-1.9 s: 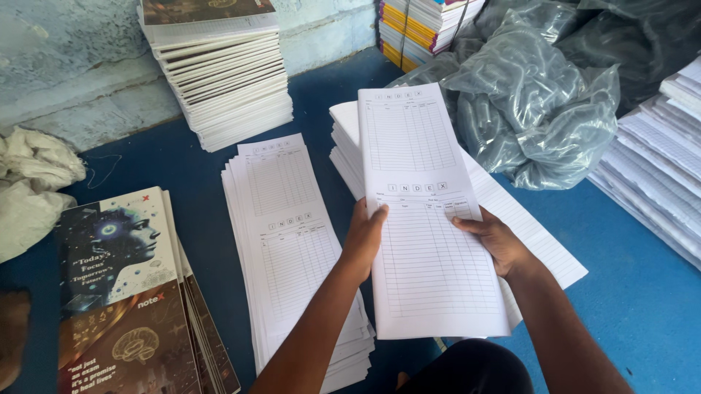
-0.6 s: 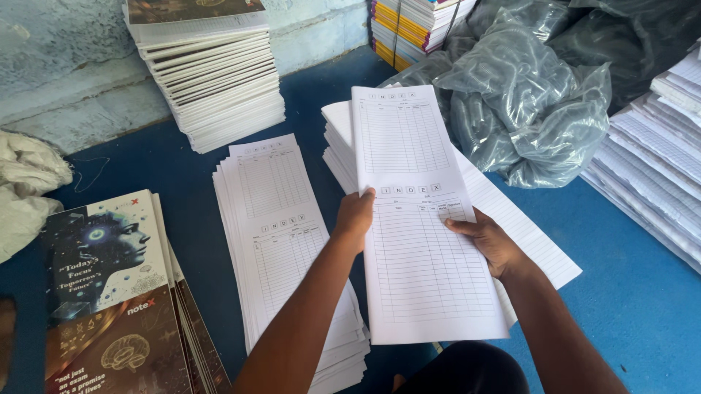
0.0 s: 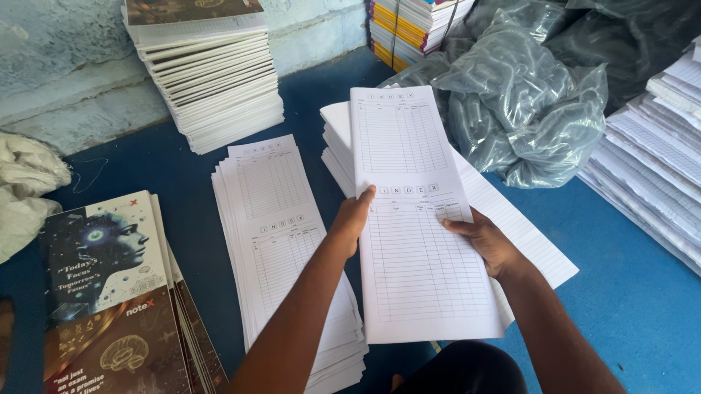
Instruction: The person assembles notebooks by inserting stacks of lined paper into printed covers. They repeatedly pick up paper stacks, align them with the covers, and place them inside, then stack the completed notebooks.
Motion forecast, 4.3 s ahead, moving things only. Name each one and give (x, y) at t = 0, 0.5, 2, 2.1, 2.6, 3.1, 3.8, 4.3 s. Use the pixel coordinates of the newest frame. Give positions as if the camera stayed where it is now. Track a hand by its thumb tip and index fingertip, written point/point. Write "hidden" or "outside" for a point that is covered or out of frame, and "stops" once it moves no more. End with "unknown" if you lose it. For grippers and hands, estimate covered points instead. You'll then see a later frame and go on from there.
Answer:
paper bundle with index page: (414, 204) (417, 204) (415, 203) (414, 202) (415, 204) (415, 205) (397, 207) (328, 234)
left hand: (371, 191)/(371, 202) (375, 191)/(371, 204) (380, 205)/(382, 207) (386, 215)/(386, 211) (386, 215)/(383, 207) (391, 238)/(390, 225) (337, 236)/(346, 243) (275, 300)/(273, 278)
right hand: (444, 223)/(443, 211) (445, 223)/(443, 212) (446, 222)/(444, 211) (446, 222)/(445, 212) (444, 224)/(448, 212) (440, 222)/(443, 208) (427, 227)/(431, 205) (354, 256)/(360, 230)

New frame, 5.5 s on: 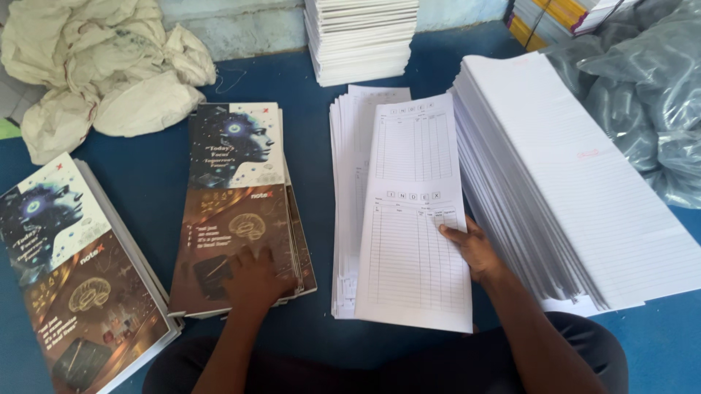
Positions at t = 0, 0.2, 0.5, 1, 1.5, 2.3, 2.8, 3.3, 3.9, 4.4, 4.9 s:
paper bundle with index page: (415, 208) (412, 210) (408, 214) (409, 220) (409, 222) (401, 205) (338, 198) (324, 202) (333, 200) (344, 188) (339, 184)
printed noteX notebook cover: (237, 197) (246, 198) (246, 194) (237, 187) (237, 188) (253, 189) (257, 187) (264, 200) (282, 195) (290, 198) (284, 197)
left hand: (299, 284)/(265, 248) (302, 303)/(274, 253) (304, 293)/(283, 263) (277, 256)/(273, 262) (273, 254)/(270, 255) (250, 245)/(255, 247) (273, 254)/(274, 254) (313, 278)/(305, 275) (230, 233)/(227, 225) (239, 238)/(243, 219) (220, 228)/(225, 213)
right hand: (439, 229)/(440, 217) (436, 229)/(441, 217) (433, 233)/(436, 219) (432, 238)/(437, 224) (431, 241)/(435, 226) (426, 225)/(430, 209) (358, 214)/(358, 199) (341, 218)/(342, 205) (343, 218)/(343, 203) (352, 223)/(350, 202) (345, 221)/(340, 201)

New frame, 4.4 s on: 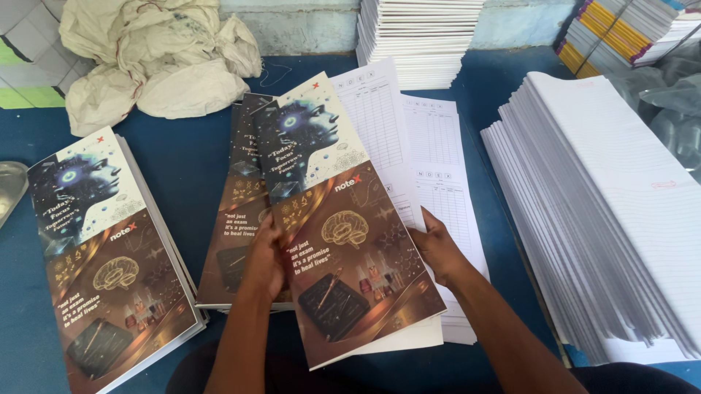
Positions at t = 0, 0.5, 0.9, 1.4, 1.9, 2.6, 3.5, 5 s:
paper bundle with index page: (394, 192) (392, 186) (398, 180) (453, 171) hidden hidden hidden hidden
printed noteX notebook cover: (329, 197) (322, 195) (341, 202) (394, 195) (419, 195) (417, 195) (409, 212) (417, 224)
left hand: (279, 231)/(283, 212) (262, 218)/(266, 203) (278, 221)/(286, 205) (333, 202)/(335, 187) (355, 196)/(358, 181) (362, 195)/(356, 182) (376, 217)/(374, 211) (384, 252)/(382, 243)
right hand: (401, 229)/(397, 207) (395, 226)/(390, 204) (397, 233)/(393, 214) (450, 239)/(444, 215) (462, 245)/(455, 227) (456, 260)/(460, 237) (464, 246)/(447, 247) (452, 250)/(452, 232)

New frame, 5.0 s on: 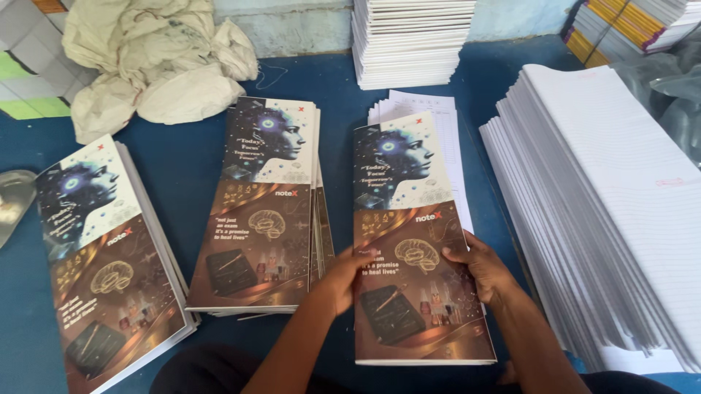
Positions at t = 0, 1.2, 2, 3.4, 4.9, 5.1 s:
printed noteX notebook cover: (409, 223) (225, 145) (59, 217) (92, 247) (86, 255) (79, 256)
left hand: (374, 253)/(374, 243) (203, 249)/(198, 221) (52, 311)/(50, 291) (87, 333)/(75, 341) (76, 338)/(70, 343) (73, 337)/(29, 331)
right hand: (444, 250)/(446, 230) (290, 195)/(292, 172) (147, 276)/(149, 235) (163, 298)/(173, 271) (139, 316)/(155, 292) (135, 300)/(155, 265)

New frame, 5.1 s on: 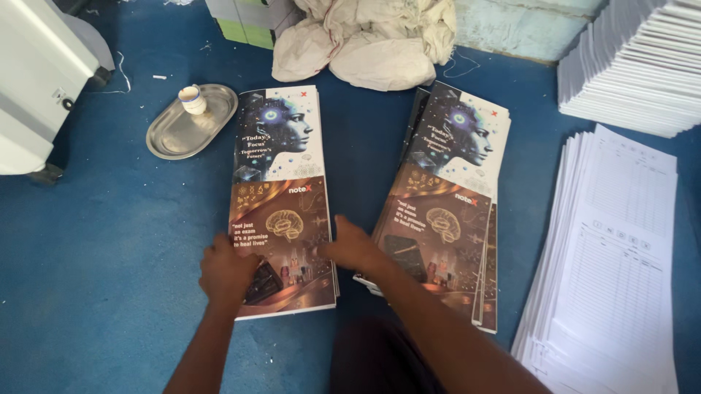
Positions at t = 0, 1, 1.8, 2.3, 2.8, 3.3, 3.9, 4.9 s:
folded index sheet: (620, 243) (620, 243) (620, 243) (626, 249) (626, 254) (631, 255) (649, 267) (664, 272)
left hand: (256, 258)/(229, 240) (498, 278)/(503, 257) (489, 301)/(499, 290) (500, 314)/(506, 303) (499, 311)/(505, 296) (498, 310)/(506, 293) (505, 311)/(508, 292) (619, 292)/(608, 291)
right hand: (316, 249)/(331, 222) (552, 285)/(547, 271) (610, 355)/(616, 341) (609, 347)/(646, 336) (619, 354)/(623, 356) (632, 348)/(659, 353) outside/(700, 363) (679, 335)/(666, 338)

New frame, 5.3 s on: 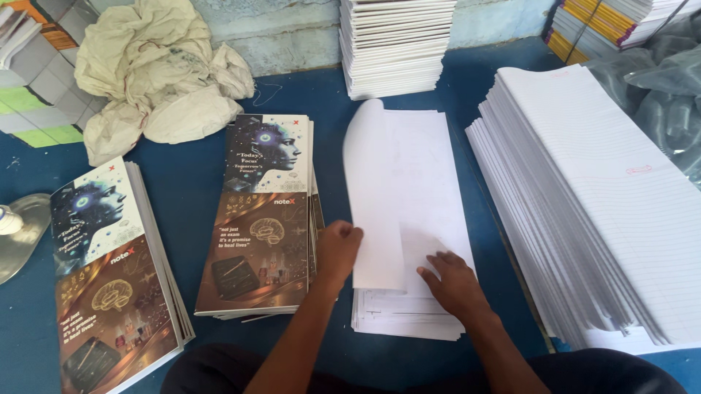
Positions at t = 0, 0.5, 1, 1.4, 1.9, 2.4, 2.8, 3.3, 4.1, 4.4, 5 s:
folded index sheet: (396, 201) (382, 209) (383, 211) (383, 212) (384, 213) (392, 212) stops
folded lined paper bundle: (627, 180) (627, 180) (627, 180) (627, 180) (627, 180) (627, 180) (627, 180) (627, 180) (631, 181) (616, 179) (566, 187)
left hand: (359, 232)/(356, 233) (304, 252)/(301, 255) (303, 266)/(297, 259) (306, 268)/(298, 259) (302, 262)/(309, 250) (317, 264)/(325, 249) (338, 259)/(342, 247) (432, 252)/(428, 241) (601, 268)/(594, 262) (596, 273)/(588, 258) (532, 257)/(528, 247)
right hand: (421, 268)/(431, 257) (427, 285)/(432, 265) (432, 289)/(437, 270) (433, 286)/(438, 269) (457, 254)/(465, 238) (587, 207)/(609, 186) (597, 221)/(618, 207) (581, 213)/(601, 199) (558, 196)/(565, 197) (588, 199)/(599, 194) (609, 204)/(619, 212)

